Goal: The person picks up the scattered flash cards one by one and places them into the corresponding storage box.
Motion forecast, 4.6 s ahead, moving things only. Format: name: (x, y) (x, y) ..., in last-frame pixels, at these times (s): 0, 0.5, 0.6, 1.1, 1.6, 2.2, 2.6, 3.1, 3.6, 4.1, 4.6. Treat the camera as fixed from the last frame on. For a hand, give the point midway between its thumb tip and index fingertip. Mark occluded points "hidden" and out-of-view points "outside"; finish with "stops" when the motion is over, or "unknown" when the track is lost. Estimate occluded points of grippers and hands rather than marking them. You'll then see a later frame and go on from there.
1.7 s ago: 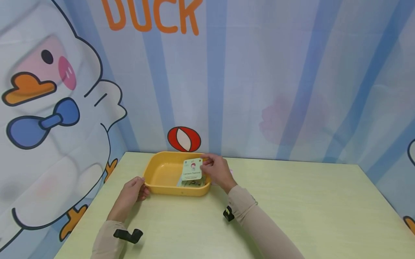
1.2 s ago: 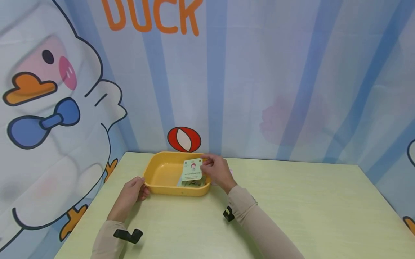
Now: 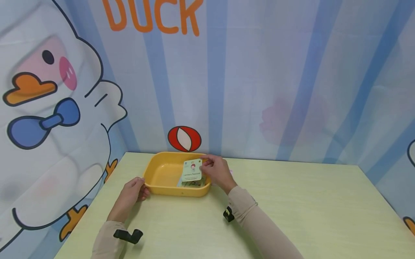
light green flash card: (192, 170) (191, 171) (191, 171) (191, 174) (192, 176) (196, 179) stops
right hand: (200, 161) (200, 161) (200, 161) (200, 161) (200, 161) (206, 157) (212, 156) (217, 159) (224, 162) (229, 163) (230, 163)

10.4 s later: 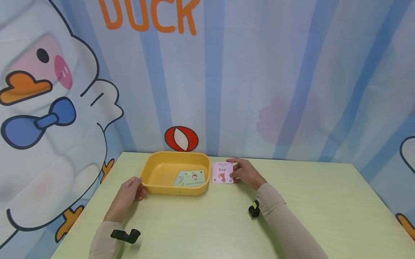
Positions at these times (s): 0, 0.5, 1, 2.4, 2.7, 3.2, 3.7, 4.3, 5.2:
pink dog flash card: (222, 173) (223, 172) (223, 171) (223, 165) (224, 162) (223, 160) (218, 159) (211, 161) (201, 166)
right hand: (225, 165) (227, 165) (227, 164) (230, 158) (230, 156) (229, 153) (226, 153) (219, 154) (209, 158)

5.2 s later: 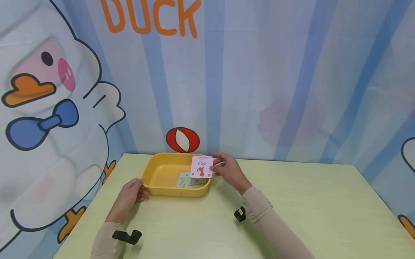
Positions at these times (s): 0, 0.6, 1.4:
pink dog flash card: (202, 167) (198, 169) (191, 171)
right hand: (210, 159) (206, 161) (199, 162)

